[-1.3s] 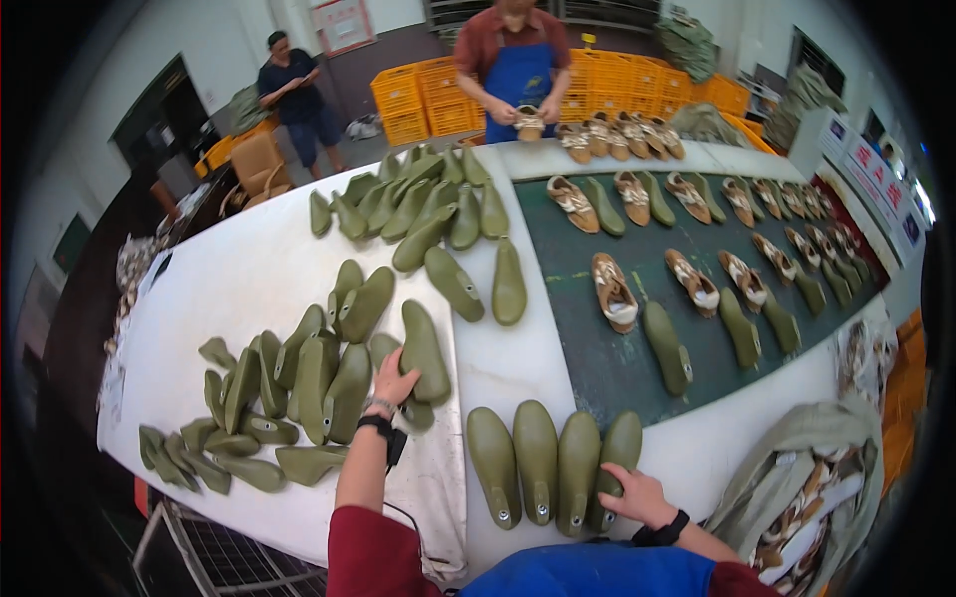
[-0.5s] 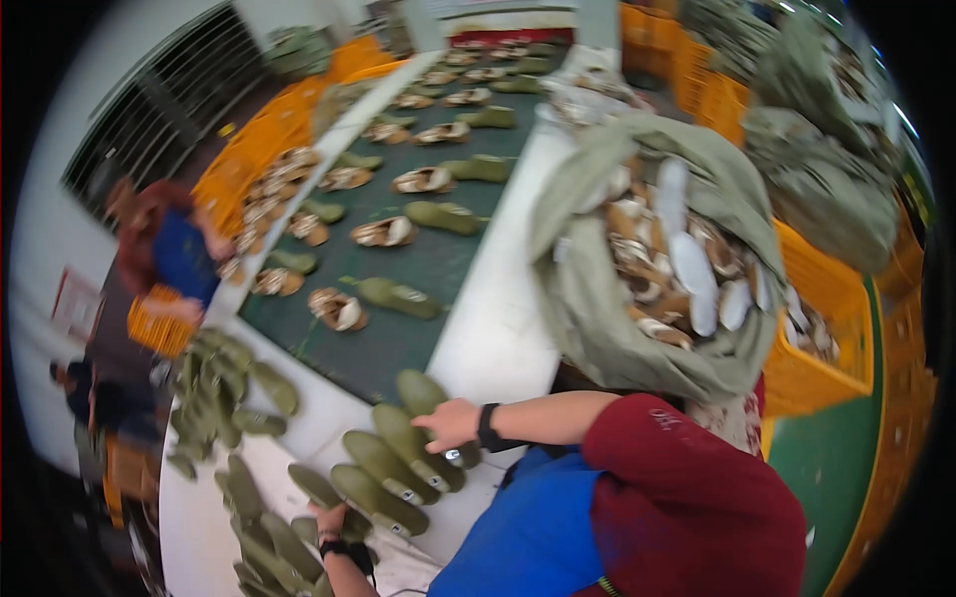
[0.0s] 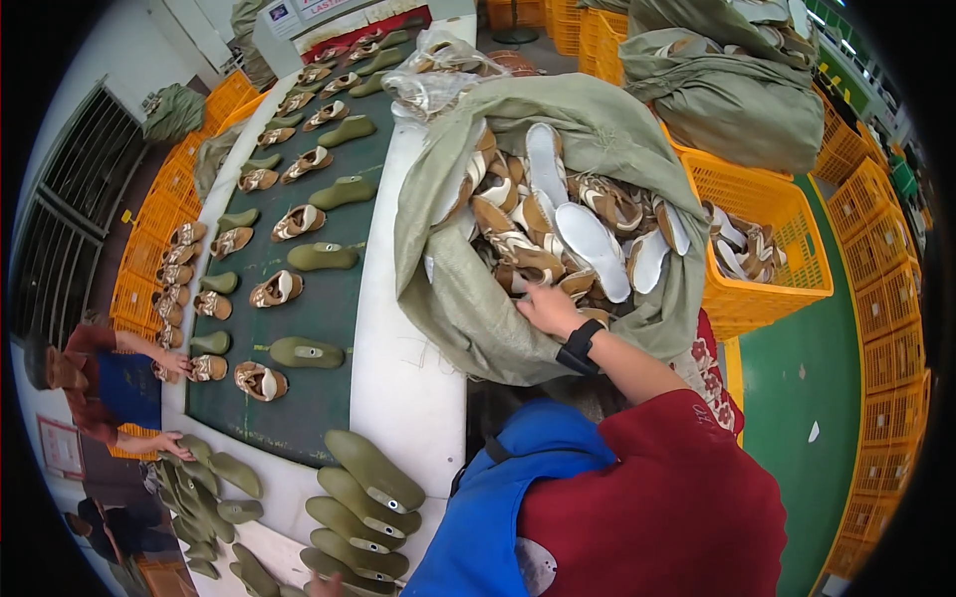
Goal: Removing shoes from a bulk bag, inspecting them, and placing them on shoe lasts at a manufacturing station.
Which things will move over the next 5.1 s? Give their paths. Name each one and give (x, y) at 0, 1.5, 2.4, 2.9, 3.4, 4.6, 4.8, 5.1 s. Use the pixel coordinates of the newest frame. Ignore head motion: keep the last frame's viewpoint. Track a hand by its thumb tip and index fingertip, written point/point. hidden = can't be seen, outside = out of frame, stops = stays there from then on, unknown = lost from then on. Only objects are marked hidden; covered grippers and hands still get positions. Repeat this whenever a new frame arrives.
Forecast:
brown and white sneaker: (530, 273) (476, 287) (366, 353) (352, 390) (368, 396) (337, 426) (321, 434) (317, 441)
left hand: (346, 558)/(317, 548) (477, 318)/(437, 287) (377, 403)/(372, 391) (370, 410)/(336, 396) (362, 424)/(323, 414) (374, 441)/(323, 433) (377, 450)/(337, 456) (382, 461)/(345, 473)
right hand: (519, 311)/(517, 304) (511, 286)/(493, 284) (412, 316)/(393, 295) (408, 386)/(369, 389) (434, 391)/(422, 406) (398, 420)/(366, 400) (380, 436)/(351, 428) (382, 455)/(358, 452)

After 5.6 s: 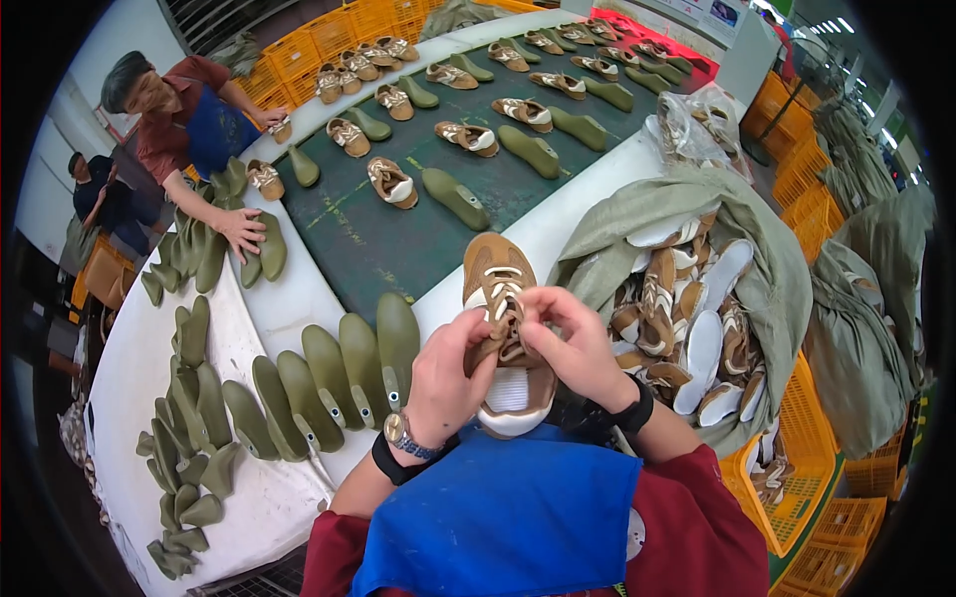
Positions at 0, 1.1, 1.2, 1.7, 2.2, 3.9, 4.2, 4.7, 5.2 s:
brown and white sneaker: (505, 331) (317, 223) (308, 238) (283, 212) stops
green shoe last: (397, 348) (397, 348) (397, 348) (397, 348) (389, 260) (400, 200) stops
green shoe last: (361, 369) (361, 369) (361, 369) (361, 369) (361, 369) (363, 358) (416, 312) (434, 306) (440, 303)
green shoe last: (330, 376) (330, 376) (330, 376) (330, 376) (330, 376) (323, 366) (379, 331) (396, 328) (400, 321)
green shoe last: (279, 406) (279, 406) (279, 406) (279, 406) (279, 406) (279, 406) (279, 406) (298, 380) (325, 363)
green shoe last: (249, 419) (249, 419) (249, 419) (249, 419) (249, 419) (249, 419) (249, 419) (252, 389) (241, 385)
left hand: (487, 350)/(474, 308) (370, 424)/(332, 396) (376, 420)/(335, 392) (375, 420)/(336, 393) (373, 416)/(333, 390) (342, 379)/(332, 367) (384, 377)/(361, 340) (303, 387)/(279, 376) (276, 379)/(242, 366)
right hand: (522, 333)/(520, 309) (376, 259)/(372, 247) (366, 275)/(363, 264) (393, 364)/(385, 359) (409, 288)/(397, 274) (351, 382)/(349, 366) (404, 358)/(394, 320) (423, 357)/(415, 313) (425, 352)/(419, 309)

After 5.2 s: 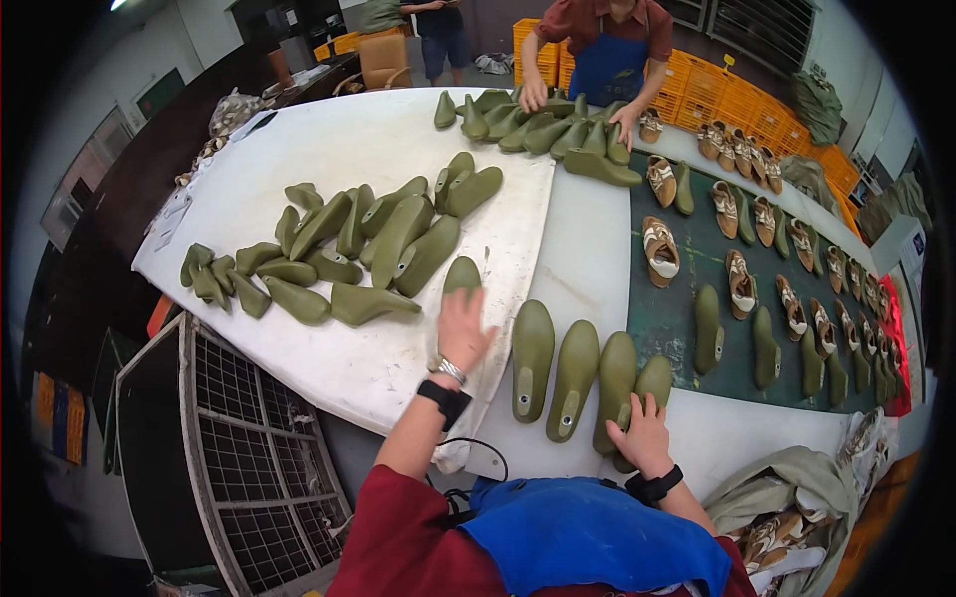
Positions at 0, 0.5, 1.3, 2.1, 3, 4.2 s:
green shoe last: (462, 298) (505, 343) stops
green shoe last: (399, 239) (399, 239) (399, 239) (406, 208) (518, 202) (518, 202)
green shoe last: (453, 179) (453, 179) (453, 179) (453, 179) (441, 177) (544, 228)
green shoe last: (474, 191) (474, 191) (474, 191) (474, 191) (459, 199) (559, 257)
left hand: (488, 324)/(479, 287) (500, 342)/(488, 315) (460, 306)/(455, 271) (399, 216)/(373, 198) (452, 215)/(435, 192) (477, 209)/(468, 188)

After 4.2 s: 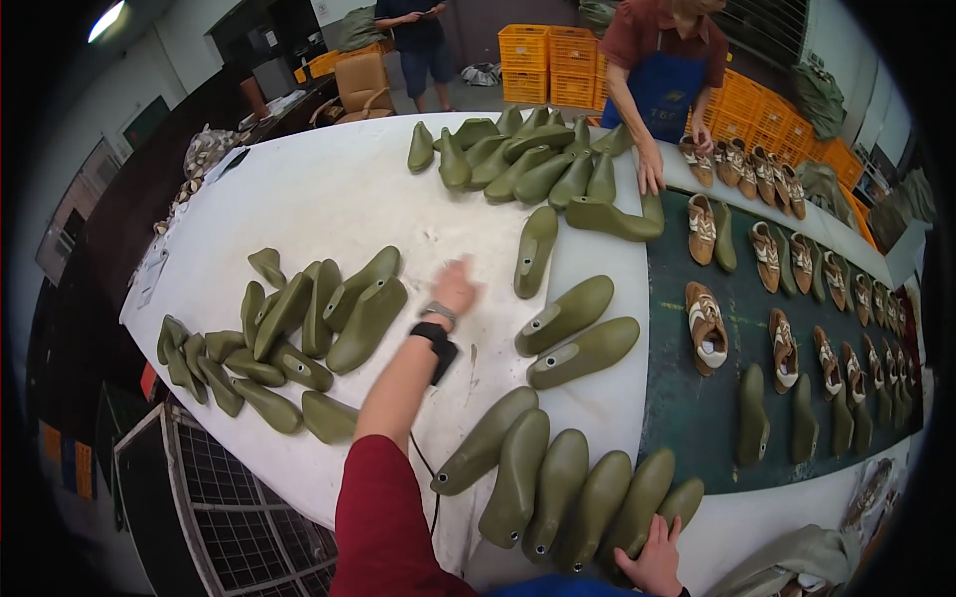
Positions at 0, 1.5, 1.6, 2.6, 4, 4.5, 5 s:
green shoe last: (329, 418) (347, 422) (347, 423) (477, 372) stops
green shoe last: (302, 367) (302, 367) (302, 367) (286, 356) (524, 228) stops
green shoe last: (320, 307) (320, 307) (320, 307) (320, 307) (334, 300) (404, 301) (478, 289)
left hand: (478, 285)/(466, 257) (369, 420)/(363, 390) (355, 425)/(351, 396) (323, 364)/(319, 350) (354, 337)/(325, 322) (384, 314)/(372, 292) (467, 393)/(475, 367)
right hand: (619, 554)/(659, 517) (625, 543)/(663, 506) (625, 543)/(663, 506) (626, 542)/(662, 504) (622, 543)/(660, 509) (617, 540)/(660, 506) (606, 533)/(649, 501)

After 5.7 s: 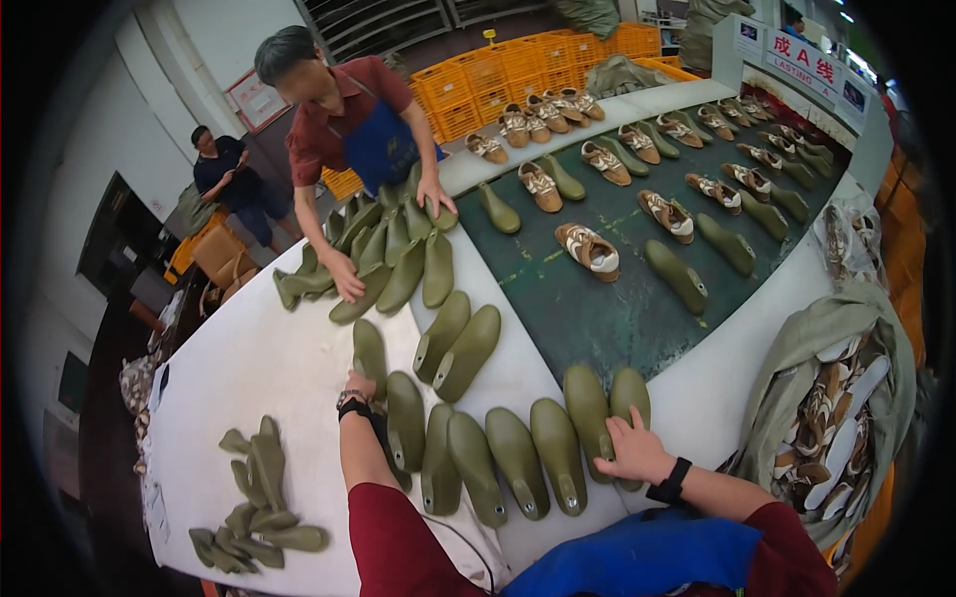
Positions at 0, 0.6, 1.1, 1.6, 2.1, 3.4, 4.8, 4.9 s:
brown and white sneaker: hidden hidden hidden hidden (864, 442) (865, 440) (720, 397) (718, 395)
green shoe last: (630, 410) (629, 411) (631, 396) (618, 347) (560, 337) (653, 307) stops
green shoe last: (369, 357) (389, 362) (503, 377) stops
left hand: (373, 384)/(352, 373) (371, 368)/(370, 379) (489, 423)/(468, 407) (648, 479)/(643, 451) (576, 329)/(564, 320) (717, 368)/(721, 343) (729, 422)/(731, 409) (727, 420)/(729, 407)
right hand: (599, 463)/(612, 421) (588, 466)/(606, 424) (628, 437)/(617, 410) (649, 414)/(636, 403) (821, 491)/(823, 483) (866, 455)/(860, 459) (751, 419)/(747, 403) (748, 424)/(741, 413)

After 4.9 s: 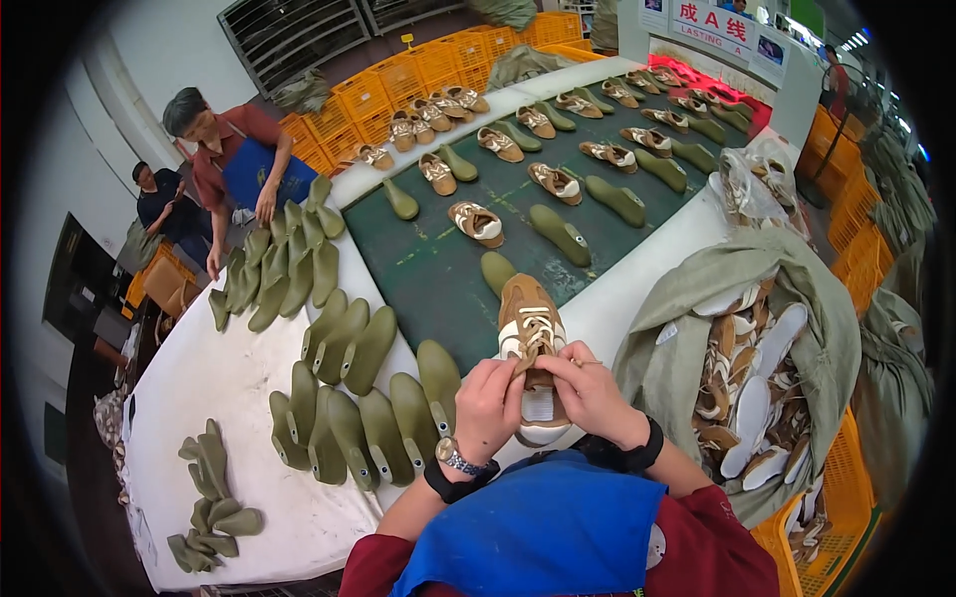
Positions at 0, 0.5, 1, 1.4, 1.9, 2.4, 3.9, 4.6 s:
brown and white sneaker: (533, 354) (538, 366) (502, 361) (457, 352) (454, 264) (453, 248) stops
brown and white sneaker: hidden hidden hidden hidden hidden hidden (762, 445) (832, 417)
green shoe last: (499, 275) (499, 275) (499, 275) (499, 275) (499, 275) (510, 275) (527, 283) (527, 283)
left hand: (519, 376)/(517, 363) (530, 388)/(542, 365) (483, 381)/(489, 358) (458, 377)/(436, 348) (461, 437)/(442, 406) (461, 426)/(444, 398) (444, 412)/(432, 379) (437, 413)/(425, 380)
right hand: (560, 381)/(540, 369) (559, 377)/(550, 366) (534, 367)/(533, 341) (496, 385)/(502, 369) (471, 291)/(465, 275) (525, 300)/(515, 278) (730, 443)/(754, 435) (854, 436)/(845, 442)

